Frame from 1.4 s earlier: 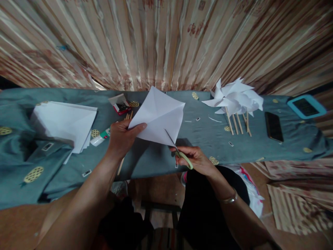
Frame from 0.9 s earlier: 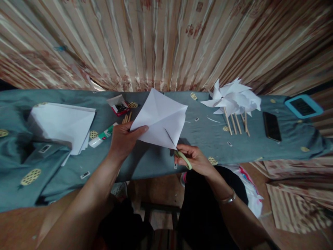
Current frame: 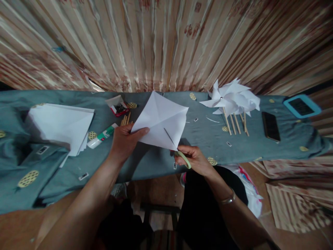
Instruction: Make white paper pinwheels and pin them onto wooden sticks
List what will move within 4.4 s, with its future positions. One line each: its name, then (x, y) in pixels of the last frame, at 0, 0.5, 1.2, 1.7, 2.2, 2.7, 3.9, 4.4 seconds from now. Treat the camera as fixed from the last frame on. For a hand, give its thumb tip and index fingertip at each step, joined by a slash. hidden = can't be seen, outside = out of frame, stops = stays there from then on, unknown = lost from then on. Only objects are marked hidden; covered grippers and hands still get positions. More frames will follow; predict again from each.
creased white paper square: (160, 122) (158, 118) (161, 123) (162, 123) (153, 118) (167, 146) (147, 115) (135, 112)
green-handled scissors: (176, 149) (176, 149) (176, 147) (176, 148) (175, 150) (204, 130) (182, 134) (167, 154)
left hand: (150, 129)/(148, 128) (149, 128)/(146, 126) (152, 130)/(149, 127) (152, 131)/(149, 128) (145, 126)/(142, 123) (156, 146)/(154, 143) (150, 124)/(143, 114) (139, 119)/(128, 106)
right hand: (175, 161)/(170, 156) (176, 164)/(169, 155) (175, 161)/(171, 157) (174, 161)/(172, 159) (178, 164)/(172, 157) (191, 143)/(194, 128) (174, 142)/(172, 139) (162, 168)/(160, 162)

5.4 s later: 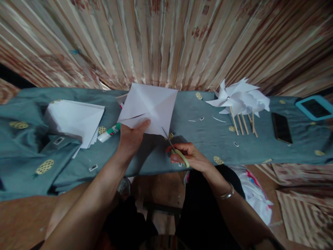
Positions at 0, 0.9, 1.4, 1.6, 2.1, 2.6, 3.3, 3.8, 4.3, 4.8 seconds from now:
creased white paper square: (149, 112) (150, 113) (150, 113) (151, 115) (153, 116) (152, 116) (155, 118) (158, 120) stops
left hand: (153, 117)/(145, 110) (152, 120)/(142, 108) (151, 121)/(141, 110) (153, 122)/(144, 112) (155, 123)/(146, 114) (153, 122)/(145, 114) (156, 125)/(147, 113) (157, 128)/(147, 116) unknown

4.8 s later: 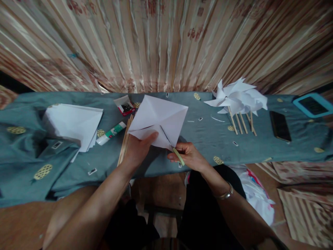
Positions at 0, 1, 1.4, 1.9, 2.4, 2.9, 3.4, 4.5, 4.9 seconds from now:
creased white paper square: (158, 123) (155, 122) (149, 121) (172, 143) (180, 117) (162, 118) (155, 108) (159, 111) (158, 110)
green-handled scissors: (172, 146) (172, 148) (194, 136) (198, 131) (210, 122) (196, 130) (182, 149) stops
left hand: (158, 131)/(152, 122) (156, 129)/(148, 118) (148, 127)/(140, 116) (165, 146)/(160, 137) (170, 137)/(170, 135) (149, 120)/(151, 117) (138, 110)/(139, 104) (140, 114)/(143, 106) (141, 113)/(140, 105)
right hand: (165, 160)/(169, 158) (166, 160)/(168, 158) (189, 144)/(185, 141) (187, 140)/(188, 135) (195, 126)/(197, 124) (188, 134)/(184, 134) (181, 158)/(173, 157) (179, 159)/(173, 158) (178, 161)/(173, 158)

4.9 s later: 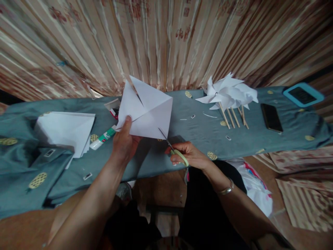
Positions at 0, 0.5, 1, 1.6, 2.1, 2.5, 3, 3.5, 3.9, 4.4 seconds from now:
creased white paper square: (147, 111) (150, 113) (149, 113) (150, 114) (155, 118) (154, 118) (157, 120) (158, 121) (158, 122) (148, 122)
green-handled scissors: (172, 148) (172, 147) (171, 147) (172, 147) (172, 145) (172, 145) (173, 145) (173, 145) (172, 145) (201, 134)
left hand: (131, 115)/(130, 107) (134, 118)/(135, 111) (133, 118)/(134, 111) (135, 119)/(134, 111) (141, 121)/(141, 115) (140, 121)/(141, 116) (144, 123)/(145, 119) (144, 124)/(145, 119) (144, 123)/(144, 120) (130, 121)/(132, 120)
right hand: (169, 160)/(166, 157) (168, 158)/(167, 156) (166, 159)/(166, 155) (166, 159)/(166, 155) (167, 159)/(167, 155) (167, 160)/(167, 154) (166, 159)/(168, 156) (167, 159)/(170, 157) (166, 159)/(167, 157) (198, 142)/(190, 138)

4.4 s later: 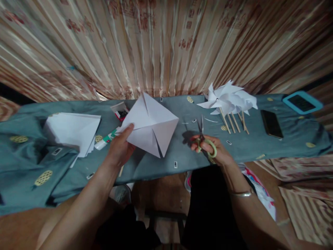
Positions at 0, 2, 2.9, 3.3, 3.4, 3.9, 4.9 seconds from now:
creased white paper square: (151, 125) (147, 116) (149, 117) (149, 117) (151, 119) (151, 120) (155, 121)
green-handled scissors: (202, 138) (173, 154) (172, 151) stops
left hand: (135, 124)/(137, 122) (157, 128)/(149, 120) (157, 130)/(152, 124) (157, 130)/(152, 126) (159, 131)/(154, 128) (160, 131)/(156, 129) (161, 134)/(157, 130)
right hand: (200, 145)/(191, 141) (169, 164)/(168, 163) (168, 163)/(167, 162) (167, 163)/(167, 161) stops

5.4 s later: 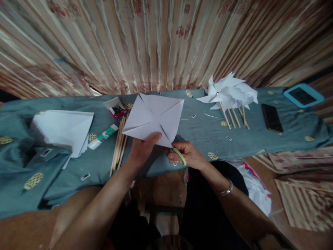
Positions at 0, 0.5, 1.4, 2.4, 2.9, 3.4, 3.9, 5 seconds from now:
creased white paper square: (155, 120) (156, 121) (156, 122) (164, 138) (162, 138) (162, 138) (160, 139) (159, 138)
green-handled scissors: (173, 147) (173, 145) (172, 145) (207, 131) (204, 129) (206, 133) stops
left hand: (161, 133)/(156, 128) (162, 135)/(158, 129) (163, 135)/(158, 129) (160, 144)/(156, 139) (161, 147)/(165, 137) (163, 149)/(165, 139) stops
right hand: (166, 160)/(169, 158) (166, 161)/(171, 158) (166, 160)/(170, 158) (205, 139)/(209, 130) (206, 138)/(210, 131) (186, 130)/(184, 128) (160, 128)/(162, 126) (158, 121)/(160, 121)

